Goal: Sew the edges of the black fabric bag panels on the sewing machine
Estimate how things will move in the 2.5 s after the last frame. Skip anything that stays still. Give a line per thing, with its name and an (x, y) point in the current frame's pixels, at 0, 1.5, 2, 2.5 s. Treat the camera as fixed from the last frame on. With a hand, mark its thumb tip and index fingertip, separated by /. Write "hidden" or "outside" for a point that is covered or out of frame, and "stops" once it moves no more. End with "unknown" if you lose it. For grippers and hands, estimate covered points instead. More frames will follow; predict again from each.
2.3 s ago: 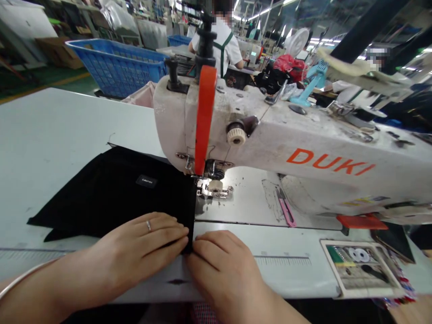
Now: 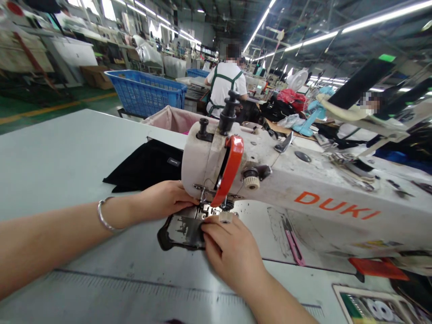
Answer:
black fabric bag panel: (154, 169) (138, 272) (123, 287) (128, 302)
right hand: (210, 232)/(202, 230) (203, 252)/(192, 243) (178, 260)/(199, 223) outside

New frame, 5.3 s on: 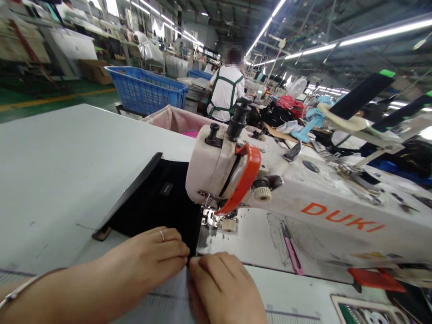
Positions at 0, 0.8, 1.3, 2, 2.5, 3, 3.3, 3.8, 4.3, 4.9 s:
black fabric bag panel: (159, 202) (170, 173) (170, 172) (130, 285) (125, 276) (119, 262) (121, 260) (134, 221) (145, 199) (151, 194)
left hand: (170, 268)/(188, 267) (192, 206)/(200, 216) (190, 204)/(197, 214) (176, 249)/(196, 233) (158, 251)/(198, 247) (171, 262)/(196, 258) (170, 323)/(194, 286) (185, 269)/(199, 253) (185, 237)/(199, 225) (187, 235)/(195, 234)
right hand: (197, 269)/(188, 266) (205, 237)/(199, 228) (212, 234)/(206, 234) (217, 230)/(213, 232) (207, 269)/(198, 277) (205, 285)/(202, 299) (207, 265)/(197, 270) (213, 251)/(194, 244) (213, 247)/(199, 229) (216, 227)/(222, 242)

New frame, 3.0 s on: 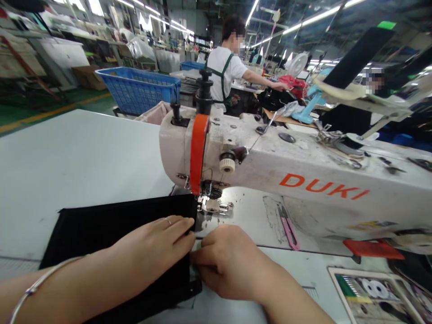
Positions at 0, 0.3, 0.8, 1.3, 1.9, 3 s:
black fabric bag panel: (118, 248) (120, 246) (130, 212) (139, 192) (144, 187) (145, 178)
left hand: (166, 245)/(192, 241) (171, 297)/(191, 265) (181, 251)/(195, 237) (181, 224)/(195, 212) (182, 221)/(190, 220) (190, 199)/(193, 204)
right hand: (202, 264)/(199, 275) (202, 246)/(194, 252) (209, 234)/(190, 229) (209, 230)/(194, 215) (211, 213)/(218, 226) (207, 213)/(201, 214)

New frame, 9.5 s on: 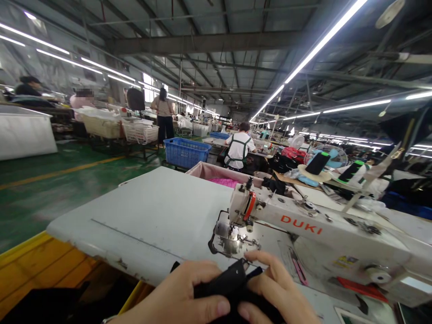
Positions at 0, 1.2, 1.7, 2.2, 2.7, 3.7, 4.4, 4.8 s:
black fabric bag panel: (233, 297) (222, 315) (219, 313) (218, 301) (179, 277) (190, 231) (197, 240) (199, 240)
left hand: (228, 305)/(224, 309) (221, 282)/(222, 276) (215, 279)/(215, 281) (213, 279)/(210, 286) (211, 248)/(211, 249) (229, 225)/(229, 223) (219, 238)/(229, 237) (222, 238)/(230, 238)
right hand: (243, 303)/(244, 301) (242, 300)/(248, 315) (244, 309)/(243, 304) (239, 306)/(240, 305) (215, 287)/(202, 273) (227, 247)/(222, 247) (230, 254)/(224, 251) (232, 253)/(225, 251)

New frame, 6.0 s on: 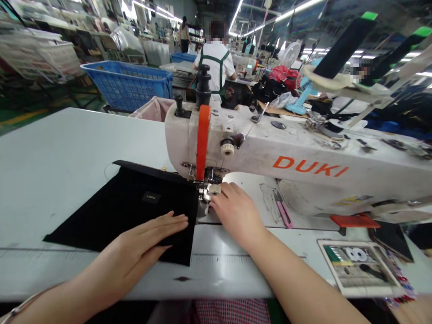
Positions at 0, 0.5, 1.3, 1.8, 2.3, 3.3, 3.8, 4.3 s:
black fabric bag panel: (132, 212) (134, 209) (137, 204) (137, 194) (139, 196) (140, 195) stops
left hand: (164, 240)/(186, 223) (158, 234)/(178, 217) (174, 248)/(196, 233) (173, 224)/(190, 217) (159, 249)/(176, 234) (181, 238)/(193, 238) (172, 250)/(190, 246) (156, 262)/(188, 248)
right hand: (210, 205)/(211, 207) (191, 261)/(188, 272) (191, 251)/(188, 260) (191, 236)/(186, 242) (190, 242)/(189, 251) (195, 257)/(189, 255) (199, 257)/(188, 256) (199, 255)/(189, 256)

